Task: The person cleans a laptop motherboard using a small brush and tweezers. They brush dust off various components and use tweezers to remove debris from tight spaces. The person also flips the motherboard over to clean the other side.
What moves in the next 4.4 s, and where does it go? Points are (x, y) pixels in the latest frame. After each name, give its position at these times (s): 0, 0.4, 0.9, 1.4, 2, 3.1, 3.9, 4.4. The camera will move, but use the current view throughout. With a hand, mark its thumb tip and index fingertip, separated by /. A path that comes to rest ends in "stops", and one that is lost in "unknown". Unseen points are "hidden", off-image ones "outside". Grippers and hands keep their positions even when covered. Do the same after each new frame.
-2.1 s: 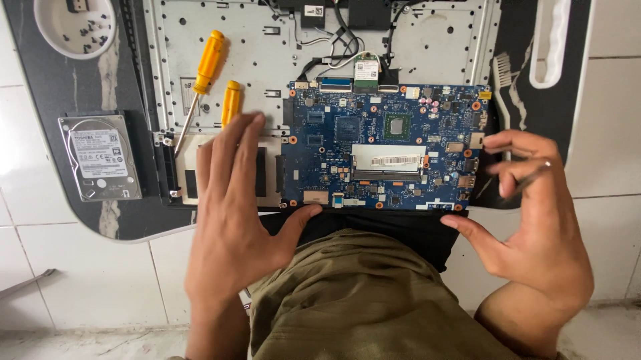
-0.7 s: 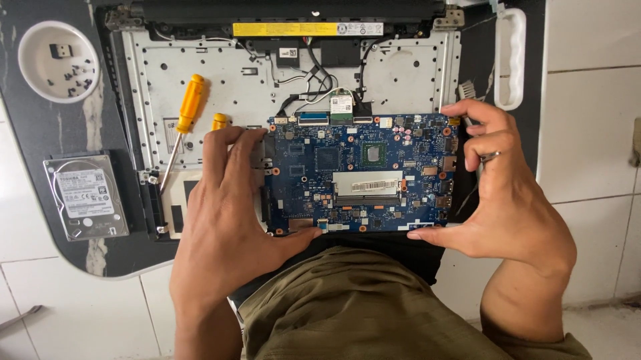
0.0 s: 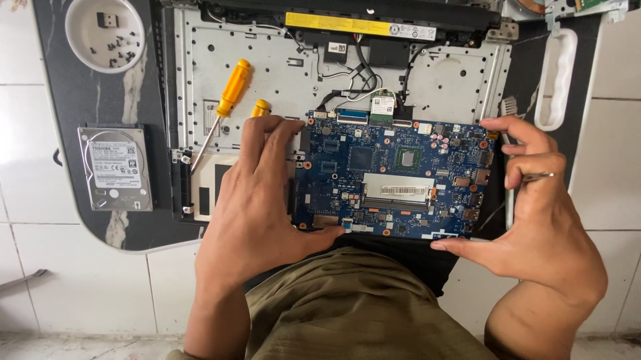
metal tweezers: (519, 190) (520, 186) (521, 186) (520, 183) (523, 182) (540, 144) (519, 119) (518, 113)
left hand: (342, 229)/(304, 130) (340, 229)/(304, 130) (343, 228)/(305, 131) (345, 227)/(307, 129) (345, 226)/(308, 128) (344, 155)/(307, 127) (350, 145)/(306, 127) (348, 148)/(305, 128)
right hand: (435, 247)/(508, 174) (435, 249)/(511, 168) (435, 247)/(514, 171) (437, 241)/(513, 170) (437, 243)/(515, 173) (470, 162)/(521, 152) (442, 145)/(503, 140) (440, 145)/(502, 136)

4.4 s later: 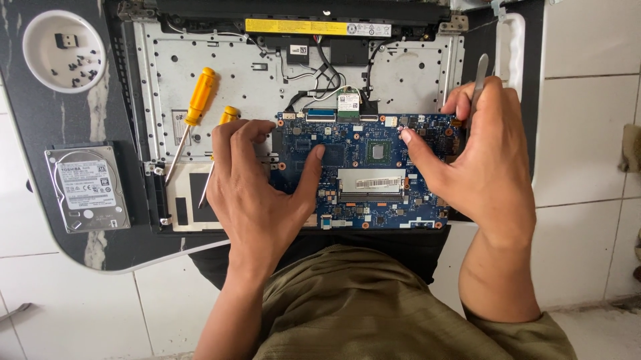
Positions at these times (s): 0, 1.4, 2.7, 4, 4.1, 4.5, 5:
metal tweezers: (475, 98) (386, 125) (384, 121) (389, 131) (355, 138) (335, 126) (330, 121)
left hand: (317, 145)/(272, 129) (347, 232)/(272, 163) (347, 230)/(263, 158) stops
right hand: (407, 135)/(462, 121) (372, 112)/(379, 122) (397, 126)/(377, 123) (372, 118)/(365, 115) (348, 121)/(337, 122) (351, 118)/(332, 121) (347, 125)/(340, 118)

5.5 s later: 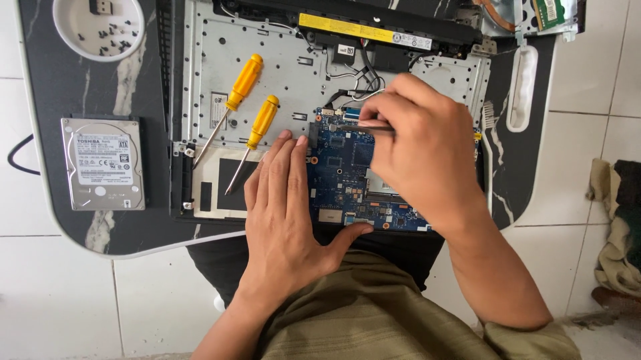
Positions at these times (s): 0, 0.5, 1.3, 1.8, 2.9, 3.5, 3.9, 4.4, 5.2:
metal tweezers: (373, 127) (453, 118) (436, 104) (427, 98) (421, 97) (436, 91) (451, 97) (473, 80) (428, 88)
black display cable: hidden (405, 108) (405, 107) (404, 105) (404, 105) (410, 102) (411, 102) (409, 90) (409, 90)
right hand: (386, 117)/(365, 120) (420, 104)/(425, 103) (404, 107)/(416, 101) (411, 106)/(416, 105) (418, 107)/(417, 106) (416, 102)/(420, 106) (416, 125)/(410, 91) (429, 74)/(428, 76) (395, 98)/(405, 75)

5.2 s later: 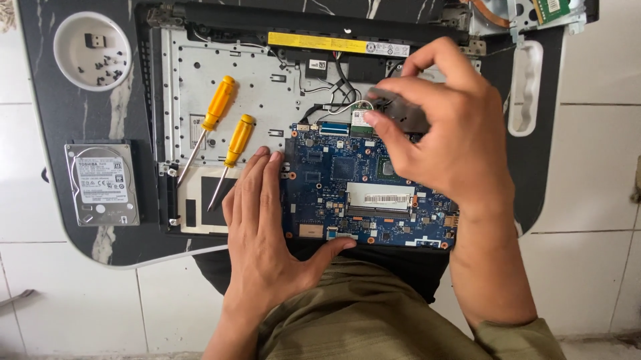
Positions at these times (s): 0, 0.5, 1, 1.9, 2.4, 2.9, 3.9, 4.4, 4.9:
metal tweezers: (403, 103) (409, 103) (413, 79) (482, 32) (464, 51) (437, 66) (438, 62) (433, 66) (434, 66)
left hand: (355, 238)/(276, 157) (356, 237)/(278, 157) (356, 237)/(279, 157) (346, 191)/(313, 125) (350, 99)/(351, 99) (345, 94)/(352, 94) (348, 84)/(344, 91) (352, 90)/(348, 92) (349, 86)/(346, 92)
right hand: (367, 114)/(379, 90) (366, 100)/(371, 95) (372, 91)/(369, 90) (468, 31)/(418, 53) (417, 63)/(427, 59) (391, 83)/(407, 78) (368, 98)/(423, 88) stops

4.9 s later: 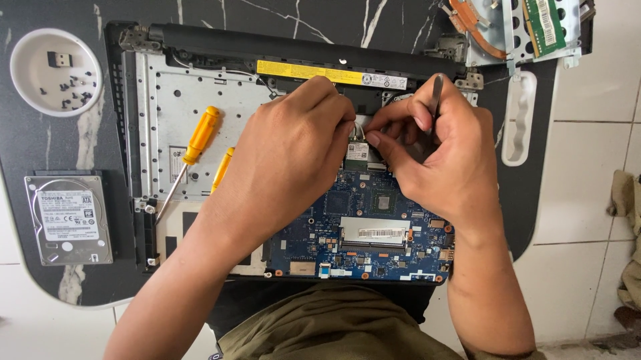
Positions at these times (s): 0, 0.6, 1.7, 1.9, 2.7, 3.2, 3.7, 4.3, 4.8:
metal tweezers: (435, 106) (434, 107) (430, 109) (429, 108) (441, 110) (440, 104) (437, 106) (427, 114) (420, 112)
left hand: (347, 120)/(343, 125) (349, 120)/(342, 128) (346, 122)/(336, 132) (348, 124)/(345, 128) (347, 123)/(338, 135) (348, 125)/(336, 136) (350, 125)/(335, 135) (347, 127)/(335, 136) (350, 125)/(345, 127)
right hand: (369, 135)/(425, 132) (366, 133)/(424, 133) (362, 132)/(419, 136) (363, 134)/(419, 134) (400, 114)/(413, 121) (410, 118)/(410, 120) (413, 119)/(406, 121) (415, 122)/(397, 129) (415, 118)/(394, 126)

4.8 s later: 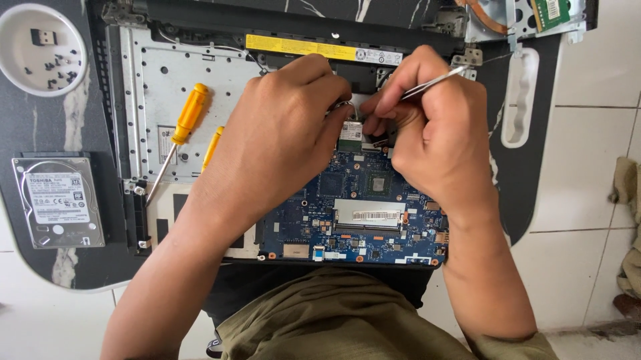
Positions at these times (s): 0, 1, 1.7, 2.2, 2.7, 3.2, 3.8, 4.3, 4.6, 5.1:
metal tweezers: (416, 91) (422, 86) (439, 84) (415, 93) (409, 100) (397, 117) (399, 114) (400, 117) (398, 115) (404, 107)
left hand: (343, 106)/(338, 108) (342, 105)/(331, 115) (325, 140)/(316, 137) (304, 121)/(315, 136) (301, 119)/(306, 132) (308, 122)/(302, 131) (311, 125)/(305, 134) (309, 127)/(316, 121) (308, 127)/(317, 119) (312, 131)/(313, 117)
right hand: (410, 98)/(388, 106) (403, 95)/(392, 103) (387, 97)/(413, 88) (363, 105)/(389, 95) (351, 111)/(381, 105) (342, 116)/(379, 120) (342, 117)/(380, 120) (347, 111)/(382, 122) (345, 112)/(380, 120) (342, 112)/(377, 111)

